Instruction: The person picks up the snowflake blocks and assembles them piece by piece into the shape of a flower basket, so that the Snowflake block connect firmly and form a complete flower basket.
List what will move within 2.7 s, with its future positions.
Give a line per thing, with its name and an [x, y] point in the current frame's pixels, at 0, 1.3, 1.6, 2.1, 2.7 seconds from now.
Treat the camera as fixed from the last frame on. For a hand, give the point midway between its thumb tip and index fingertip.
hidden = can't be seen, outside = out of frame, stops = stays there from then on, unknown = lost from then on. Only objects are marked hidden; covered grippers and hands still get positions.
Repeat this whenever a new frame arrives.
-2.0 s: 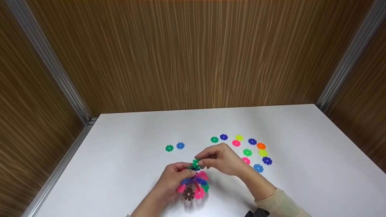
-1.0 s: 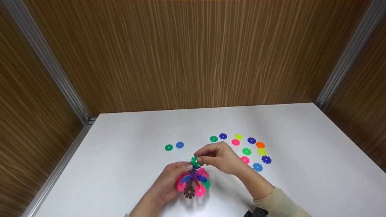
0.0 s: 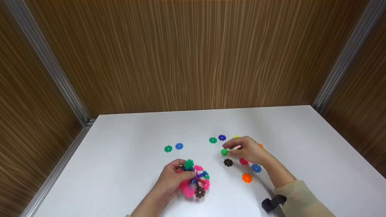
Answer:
brown snowflake block: [228, 163] [201, 162] [199, 165] [198, 168] [196, 165]
joined green and blue snowflake block pair: [205, 175] [228, 174] stops
right hand: [228, 149] [204, 160] [202, 162] [200, 166] [204, 158]

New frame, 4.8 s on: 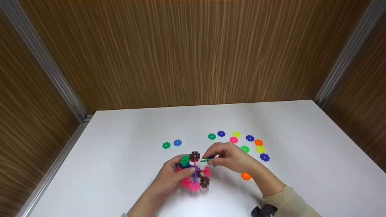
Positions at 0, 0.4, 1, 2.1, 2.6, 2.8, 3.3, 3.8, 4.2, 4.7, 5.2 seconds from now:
joined green and blue snowflake block pair: [207, 159] [207, 160] [203, 166] [204, 163] [202, 166] [202, 166] [202, 165] [201, 164] [201, 164] [201, 166] [199, 168]

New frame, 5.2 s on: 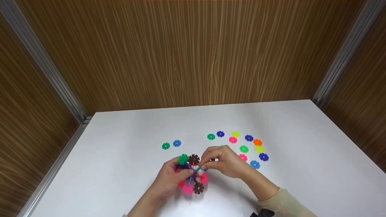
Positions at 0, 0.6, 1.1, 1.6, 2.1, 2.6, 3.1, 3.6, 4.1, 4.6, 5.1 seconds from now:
multicolored snowflake block basket assembly: [191, 176] [191, 173] [192, 172] [193, 172] [193, 172] [191, 164] [191, 163] [193, 162] stops
dark green snowflake block: [183, 159] [182, 158] [183, 155] [185, 156] [184, 156] [180, 152] [183, 153] [184, 156] stops
brown snowflake block: [194, 160] [193, 157] [193, 155] [194, 155] [195, 155] [189, 149] [192, 147] [193, 146] [190, 148] stops
joined green and blue snowflake block pair: [199, 168] [199, 165] [200, 162] [201, 163] [201, 164] [197, 156] [197, 154] stops
left hand: [197, 164] [197, 160] [195, 164] [198, 167] [197, 167] [194, 157] [187, 150] [189, 155] [191, 157] stops
right hand: [203, 165] [203, 162] [204, 159] [206, 160] [205, 161] [203, 154] [202, 160] stops

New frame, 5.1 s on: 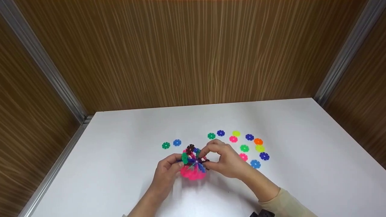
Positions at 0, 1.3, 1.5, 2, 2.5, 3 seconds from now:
dark green snowflake block: [185, 158] [179, 160] [176, 160] [176, 163] hidden hidden
brown snowflake block: [191, 149] [187, 153] [184, 153] [180, 156] [178, 160] [179, 160]
joined green and blue snowflake block pair: [197, 151] [194, 153] [193, 152] [191, 150] [188, 152] [189, 153]
left hand: [190, 160] [190, 152] [188, 152] [189, 152] [191, 155] [192, 155]
right hand: [204, 160] [200, 161] [199, 161] [202, 152] [218, 138] [225, 145]

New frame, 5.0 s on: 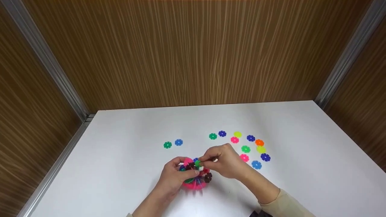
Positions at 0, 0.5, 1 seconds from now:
multicolored snowflake block basket assembly: [195, 175] [195, 167] [200, 166]
joined green and blue snowflake block pair: [196, 160] [193, 151] [194, 152]
light green snowflake block: [198, 163] [195, 154] [195, 157]
right hand: [202, 161] [209, 146] [211, 152]

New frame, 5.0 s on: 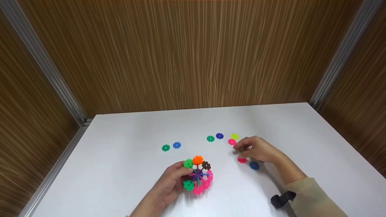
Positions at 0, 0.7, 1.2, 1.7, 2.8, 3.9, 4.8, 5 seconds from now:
dark green snowflake block: [189, 186] [190, 184] [193, 188] [194, 190] [193, 192] [193, 192] stops
light green snowflake block: [188, 163] [186, 163] [185, 166] [184, 169] [184, 171] [183, 174] stops
orange snowflake block: [197, 160] [195, 158] [191, 161] [190, 163] [191, 165] [189, 166] [186, 163] [185, 164]
pink snowflake block: [242, 159] [231, 158] [204, 163] [202, 160] [201, 165] [199, 164] [196, 160] [195, 160]
left hand: [197, 164] [195, 163] [197, 164] [198, 165] [199, 165] [193, 158] [186, 155] [187, 155]
right hand: [239, 151] [232, 156] [205, 159] [205, 157] [203, 162] [206, 155] [215, 136] [214, 136]

